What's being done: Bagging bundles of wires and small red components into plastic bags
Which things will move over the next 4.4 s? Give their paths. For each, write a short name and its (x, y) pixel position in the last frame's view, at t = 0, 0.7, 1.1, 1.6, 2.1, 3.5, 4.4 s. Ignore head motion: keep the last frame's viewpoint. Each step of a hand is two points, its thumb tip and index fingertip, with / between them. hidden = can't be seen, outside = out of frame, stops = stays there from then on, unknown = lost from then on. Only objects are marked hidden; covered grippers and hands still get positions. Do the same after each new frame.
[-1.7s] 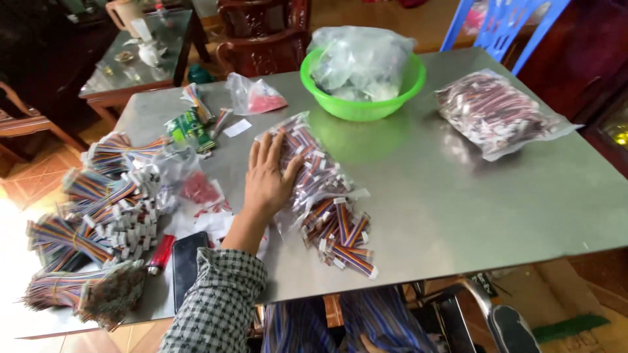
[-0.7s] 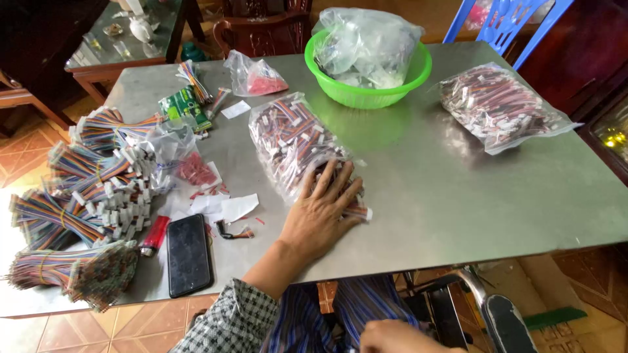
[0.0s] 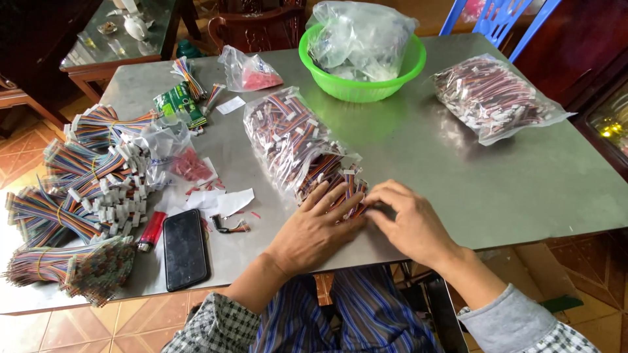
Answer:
open clear bag of short wires: (292, 139) (292, 139) (281, 126) (275, 107) (288, 81) (226, 94) (224, 112)
loose pile of short ribbon wires: (339, 186) (338, 166) (324, 177) (321, 167) (325, 163) (305, 158) (314, 159)
left hand: (352, 234)/(371, 212) (327, 180)/(338, 166) (255, 82)/(246, 94) (231, 52)/(236, 63) outside/(257, 16) (225, 110)/(195, 91) (229, 236)/(205, 203)
right hand: (371, 213)/(364, 206) (341, 193)/(345, 159) (322, 194)/(335, 153) (327, 185)/(345, 136) (326, 184)/(337, 143) (318, 180)/(335, 140) (241, 207)/(237, 202)

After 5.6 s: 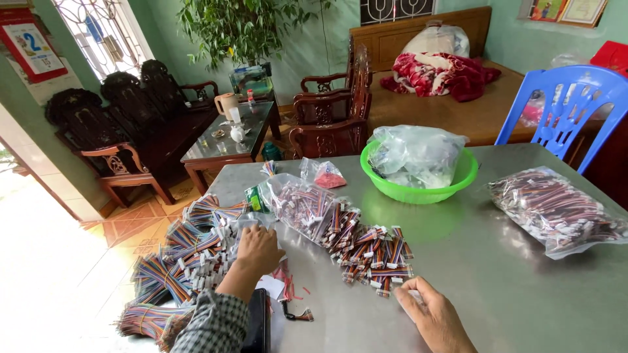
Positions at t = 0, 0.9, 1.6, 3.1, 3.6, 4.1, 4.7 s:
white paper scraps: (271, 286) (271, 286) (263, 281) (385, 305) (407, 283) (371, 277) (332, 276)
left hand: (287, 250)/(272, 237) (239, 256)/(244, 260) (244, 291)/(240, 281) (242, 276)/(245, 269) (238, 249)/(245, 240) (301, 257)/(295, 252) (313, 253)/(347, 266)
right hand: (400, 291)/(405, 300) (342, 291)/(339, 291) (282, 289)/(282, 292) (390, 282)/(385, 294) (405, 265)/(399, 279) (360, 264)/(362, 271) (319, 283)/(333, 269)

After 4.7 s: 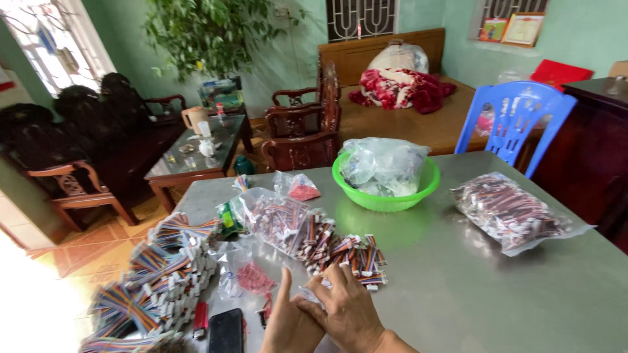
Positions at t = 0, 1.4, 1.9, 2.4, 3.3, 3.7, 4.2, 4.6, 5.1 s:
small clear bag of red sleeves: (245, 273) (245, 273) (245, 273) (245, 273) (245, 273) (263, 275) (301, 284) (308, 285) (325, 297)
black smartphone: (226, 332) (226, 332) (223, 341) (205, 341) (233, 318) (221, 342) stops
black-wrapped wire connector: (264, 316) (264, 316) (265, 327) (291, 330) (338, 336) (338, 336) (346, 312) (395, 284) (392, 278)
yellow rubber band: hidden hidden hidden (219, 347) (314, 348) stops
left hand: (292, 270)/(326, 281) (337, 309)/(347, 306) (254, 352)/(214, 327) (222, 350)/(190, 334) (253, 308)/(225, 277) (268, 298)/(238, 254) (307, 318)/(298, 279) (275, 287)/(241, 274) (317, 320)/(293, 295)
right hand: (299, 301)/(313, 286) (382, 176)/(404, 163) (281, 343)/(284, 327) (245, 340)/(236, 327) (347, 296)/(345, 261) (329, 298)/(335, 274) (351, 325)/(358, 321) (400, 297)/(397, 293) (399, 289)/(390, 272)

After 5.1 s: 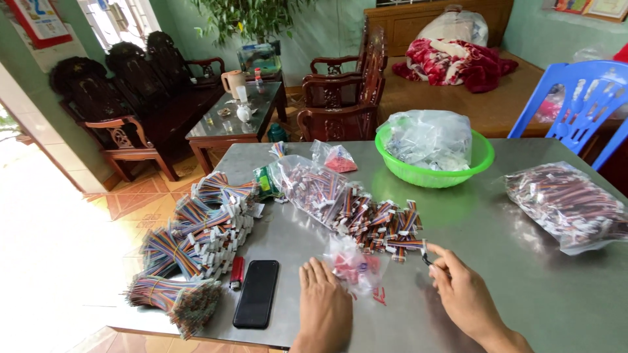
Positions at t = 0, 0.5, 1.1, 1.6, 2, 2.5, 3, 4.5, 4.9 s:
small clear bag of red sleeves: (355, 267) (385, 270) (405, 246) (399, 247) (403, 265) (400, 271) (399, 269) (391, 262) (387, 257)
black-wrapped wire connector: (428, 258) (414, 265) (448, 256) (442, 256) (446, 240) (445, 245) (446, 272) stops
left hand: (345, 288)/(323, 261) (373, 302)/(362, 265) (385, 254)/(391, 240) (391, 259)/(395, 243) (393, 268)/(402, 259) (379, 277)/(382, 257) (367, 280)/(375, 261) (362, 250)/(362, 248) (356, 248)/(355, 246)
right hand: (435, 270)/(427, 252) (390, 281)/(395, 268) (428, 262)/(426, 257) (427, 258)/(420, 258) (429, 246)/(424, 238) (429, 255)/(445, 262) (418, 279)/(426, 282) (425, 276)/(430, 276) (424, 277)/(431, 277)

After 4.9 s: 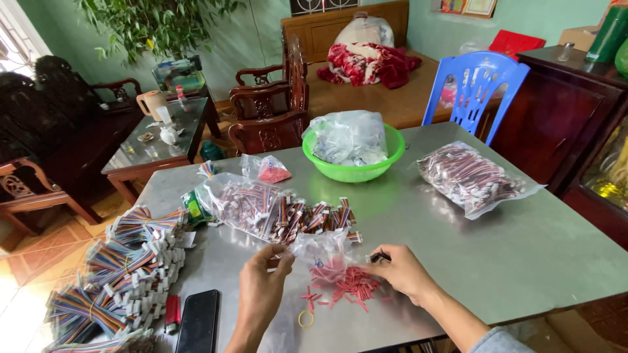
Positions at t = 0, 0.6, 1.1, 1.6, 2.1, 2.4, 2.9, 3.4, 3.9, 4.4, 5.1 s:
loose pile of short ribbon wires: (314, 221) (314, 221) (314, 221) (314, 221) (314, 221) (314, 221) (301, 225) (290, 230) (277, 237) (285, 251) (285, 251)
small clear bag of red sleeves: (322, 255) (313, 249) (297, 239) (295, 243) (303, 266) (187, 235) (191, 268) stops
black-wrapped wire connector: (379, 258) (378, 257) (378, 256) (357, 229) (325, 233) (406, 215) (404, 255) (411, 257) (404, 275) (410, 265) (437, 196)
left hand: (289, 254)/(289, 252) (282, 255)/(282, 256) (271, 264)/(272, 263) (282, 268)/(285, 268) (298, 278)/(282, 236) (198, 248)/(159, 235) (345, 239)/(356, 217) (324, 256)/(333, 242) (305, 248)/(318, 246) (324, 238)/(319, 232) (318, 233)/(317, 238)
right hand: (361, 266)/(366, 264) (361, 266)/(368, 266) (363, 266)/(367, 265) (341, 243)/(344, 230) (309, 247)/(312, 232) (395, 215)/(395, 235) (385, 260)/(394, 271) (396, 265)/(393, 255) (392, 282)/(384, 279) (413, 271)/(405, 265) (446, 205)/(434, 177)

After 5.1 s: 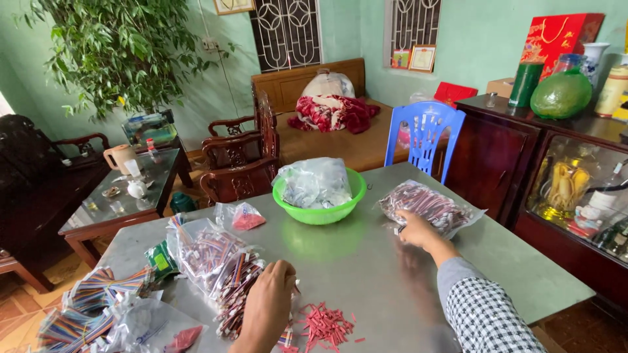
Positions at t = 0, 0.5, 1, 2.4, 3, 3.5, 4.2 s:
black-wrapped wire connector: (399, 231) (404, 251) (345, 326) (333, 321) (367, 288) (389, 267) (358, 303)
short ribbon wire with white plugs: hidden hidden (318, 317) (317, 326) (322, 331) (384, 272) (404, 269)
left hand: (289, 277)/(289, 282) (279, 287)/(278, 285) (305, 327)/(304, 314) (314, 331)/(315, 323) (320, 335)/(320, 326) (264, 330)/(267, 309) (271, 317)/(272, 309)
right hand: (408, 239)/(395, 213) (398, 255)/(390, 243) (340, 323)/(320, 306) (325, 334)/(324, 331) (327, 334)/(337, 340) (381, 288)/(383, 266) (360, 306)/(355, 308)

